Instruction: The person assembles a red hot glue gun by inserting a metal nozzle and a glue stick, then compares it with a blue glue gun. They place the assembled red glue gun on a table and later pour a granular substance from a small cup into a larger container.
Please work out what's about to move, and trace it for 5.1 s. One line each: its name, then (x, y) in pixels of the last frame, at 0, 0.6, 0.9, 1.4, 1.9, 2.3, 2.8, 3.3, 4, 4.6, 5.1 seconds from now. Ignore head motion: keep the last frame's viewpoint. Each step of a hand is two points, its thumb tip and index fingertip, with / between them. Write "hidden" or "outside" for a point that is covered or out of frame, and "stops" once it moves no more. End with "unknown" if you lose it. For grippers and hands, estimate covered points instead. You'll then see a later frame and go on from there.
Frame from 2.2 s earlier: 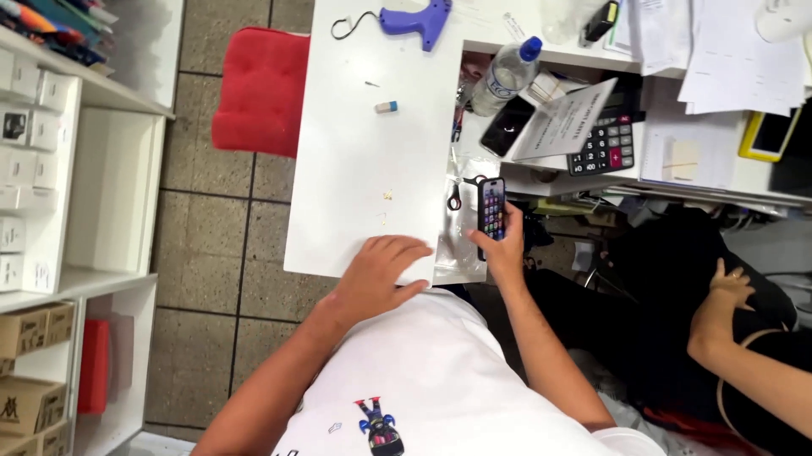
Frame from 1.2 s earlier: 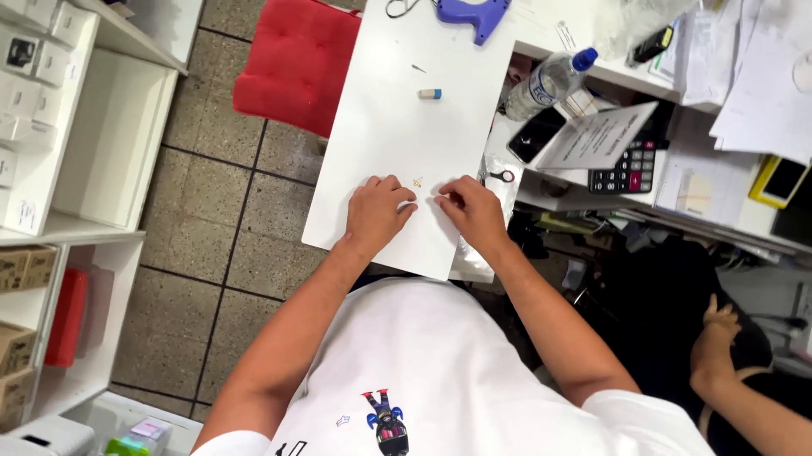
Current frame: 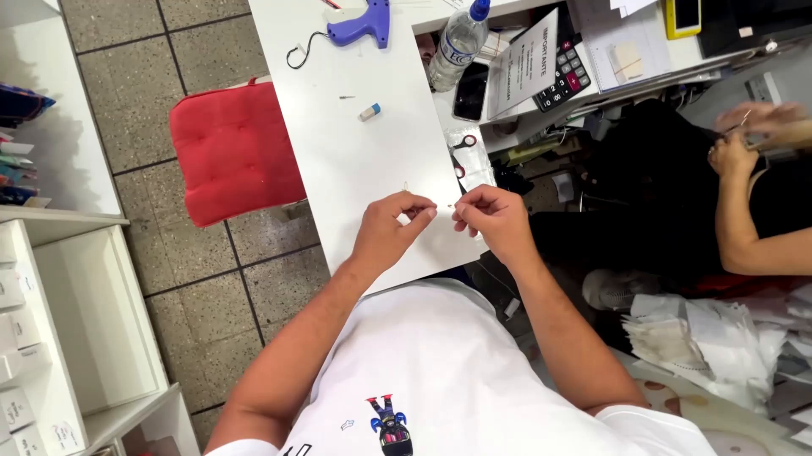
tiny gold pin: (449, 206) (425, 241) (421, 238) (442, 228) (448, 191) (406, 193) hidden hidden hidden hidden hidden
left hand: (433, 212)/(434, 210) (417, 243)/(421, 245) (417, 232)/(422, 242) (436, 221)/(439, 230) (395, 193)/(399, 194) (387, 210)/(386, 205) (339, 236)/(349, 211) (339, 246)/(353, 216) (340, 245)/(352, 216) (347, 224)/(359, 210) (336, 152)/(343, 147)
right hand: (460, 209)/(455, 210) (433, 234)/(436, 227) (431, 240)/(429, 232) (449, 228)/(446, 224) (453, 197)/(449, 187) (411, 195)/(407, 190) (402, 203)/(400, 191) (395, 226)/(400, 199) (376, 221)/(398, 196) (373, 232)/(398, 207) (342, 160)/(357, 142)

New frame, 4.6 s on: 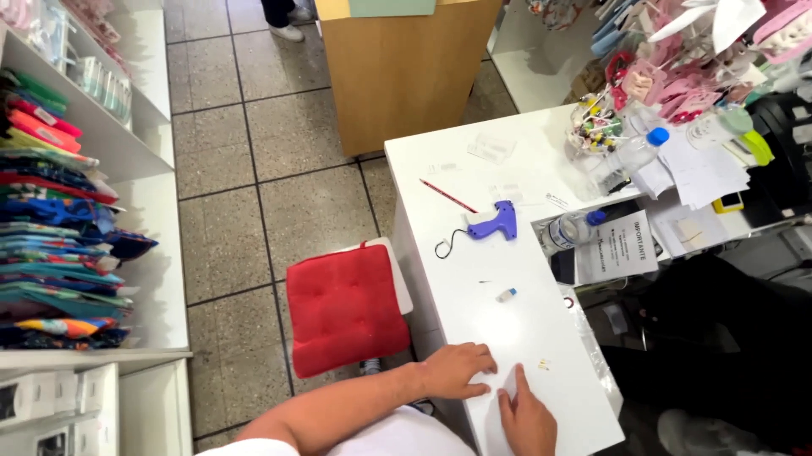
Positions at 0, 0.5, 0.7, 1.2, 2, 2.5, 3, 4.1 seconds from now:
clear labelled water bottle with blue cap: (568, 231) (568, 231) (568, 231) (568, 231) (568, 231) (568, 231) (560, 236) outside
blue gun tool with black loop: (496, 223) (496, 223) (496, 223) (487, 220) (478, 224) (486, 224) stops
red pencil: (448, 195) (448, 195) (448, 195) (433, 187) (418, 206) (429, 216) stops
left hand: (489, 389)/(494, 373) (474, 319)/(478, 314) (467, 318)/(468, 313) (476, 247)/(478, 209) (466, 242)/(468, 210) (538, 279)/(543, 252) (576, 223)/(581, 218) outside
right hand: (500, 392)/(518, 365) (477, 325)/(489, 308) (467, 321)/(476, 307) (473, 319)/(477, 309) (473, 319)/(474, 311) (480, 355)/(483, 345) (563, 425)/(568, 411) outside

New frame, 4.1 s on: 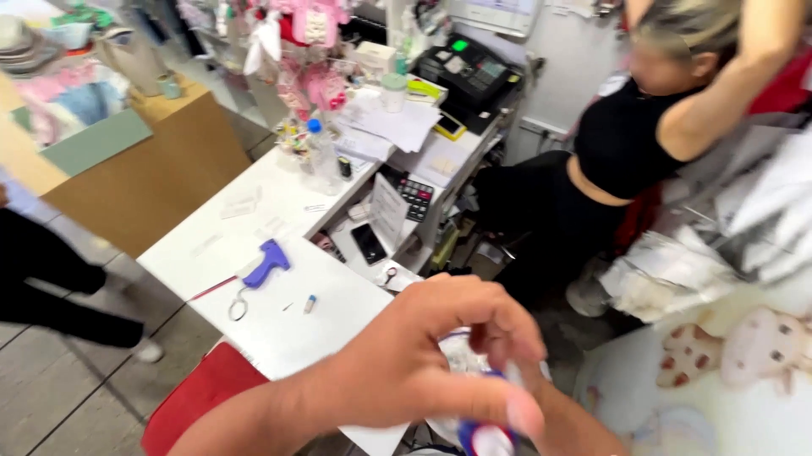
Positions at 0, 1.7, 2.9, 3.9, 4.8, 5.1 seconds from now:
clear labelled water bottle with blue cap: (472, 386) (478, 399) (346, 239) (347, 247) stops
red gun tool with white trigger: hidden (327, 302) (333, 330) (415, 408) (449, 371) (457, 364)
left hand: (531, 420)/(531, 362) (475, 413)/(505, 394) (332, 357)/(316, 333) (352, 401)/(343, 381) (384, 340)/(370, 368) (393, 329)/(385, 349)
right hand: (457, 405)/(452, 373) (485, 402)/(470, 334) (335, 258)/(359, 219) (377, 434)/(368, 405) (443, 369)/(415, 389) (452, 362)/(425, 392)

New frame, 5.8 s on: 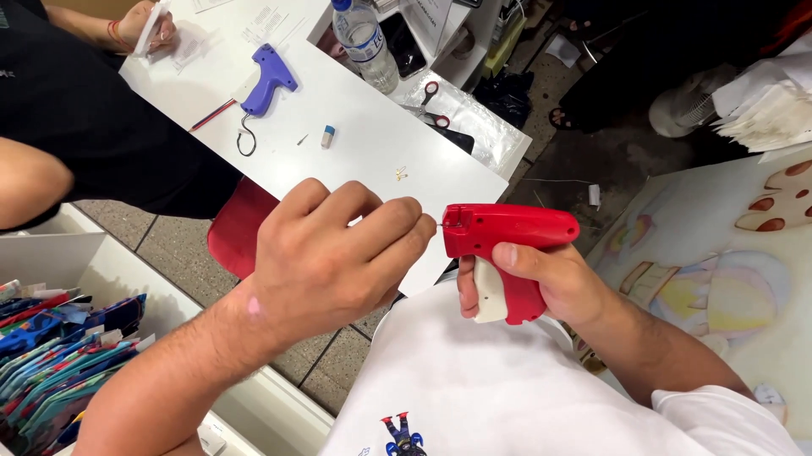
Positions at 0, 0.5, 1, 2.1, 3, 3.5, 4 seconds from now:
red gun tool with white trigger: (505, 246) (509, 249) (513, 250) (516, 259) (516, 271) (504, 281) (488, 286)
metal needle nozzle: (439, 224) (444, 228) (448, 229) (450, 239) (446, 266) (424, 261) (418, 248)
left hand: (399, 207)/(410, 224) (400, 212)/(411, 229) (403, 212)/(407, 236) (420, 230)/(424, 240) (467, 309)/(454, 285) (439, 297)/(451, 287) (435, 290)/(442, 292)
right hand: (495, 252)/(462, 267) (494, 257)/(472, 266) (495, 260)/(472, 261) (505, 272)/(474, 285) (511, 295)/(473, 305) (465, 302)/(465, 297) (442, 299)/(438, 273)

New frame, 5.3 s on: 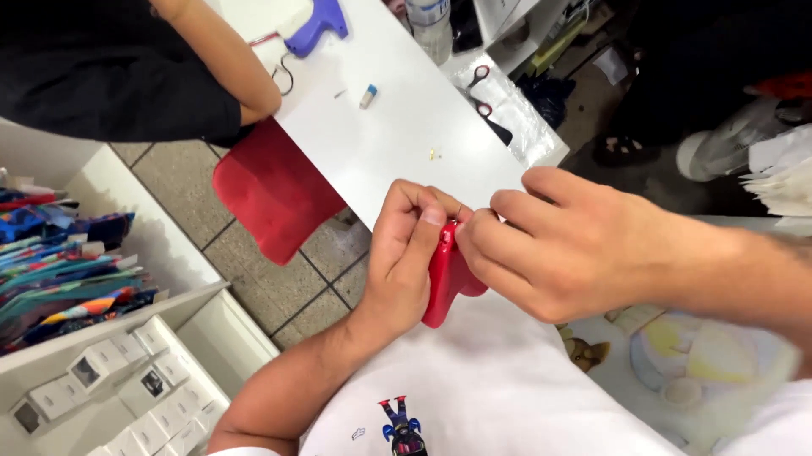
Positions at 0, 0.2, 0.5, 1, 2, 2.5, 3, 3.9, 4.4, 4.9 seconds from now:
red gun tool with white trigger: (447, 272) (454, 274) (459, 256) (463, 221) (441, 243) (442, 222) (444, 176) stops
metal needle nozzle: hidden hidden hidden hidden (440, 208) (456, 213) (498, 225) (567, 208) (584, 208) (600, 209)
left hand: (433, 210)/(439, 218) (439, 206)/(445, 217) (440, 205)/(449, 212) (446, 212)/(446, 212) (414, 204)/(420, 208) (435, 204)/(444, 212) (472, 209)/(485, 217) (569, 220)/(555, 197) (565, 195)/(576, 199) (577, 205)/(584, 208)
right hand: (479, 239)/(486, 238) (473, 226)/(499, 233) (468, 218)/(476, 220) (484, 252)/(489, 220) (450, 230)/(459, 219) (484, 243)/(510, 212) (485, 223)/(499, 209) (563, 207)/(569, 201) (579, 208)/(582, 196) (595, 196)/(598, 199)

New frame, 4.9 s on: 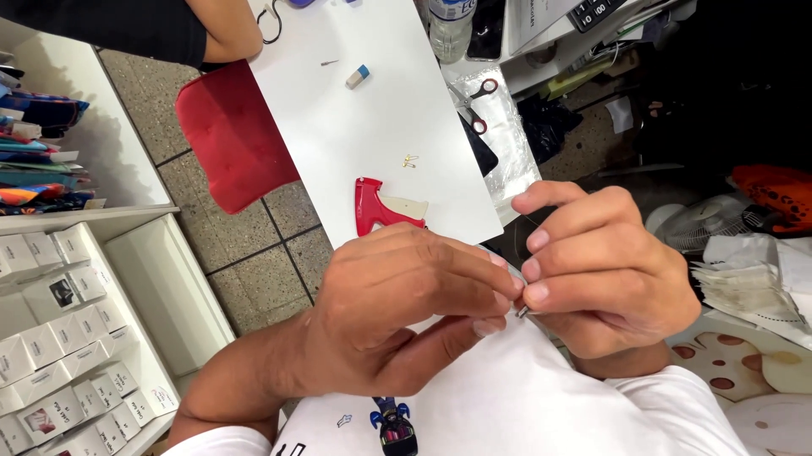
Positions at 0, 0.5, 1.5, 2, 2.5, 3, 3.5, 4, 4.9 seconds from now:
red gun tool with white trigger: (381, 212) (381, 212) (381, 212) (381, 212) (381, 212) (354, 207) (317, 244) (411, 224) (425, 226)
metal needle nozzle: (521, 309) (514, 318) (587, 313) (450, 196) (426, 176) stops
left hand: (493, 307)/(500, 312) (477, 316)/(474, 321) (482, 289)/(482, 293) (462, 216)/(468, 219) (371, 132)/(379, 126) (349, 134)/(348, 122) (400, 222)/(400, 180) (423, 234)/(431, 193) (425, 237)/(431, 195)
right hand: (527, 285)/(528, 291) (531, 299)/(519, 295) (544, 273)/(550, 270) (530, 231)/(536, 231) (443, 175)/(440, 173) (393, 237)/(397, 183) (462, 254)/(412, 246) (485, 243)/(449, 265) (486, 244)/(442, 267)

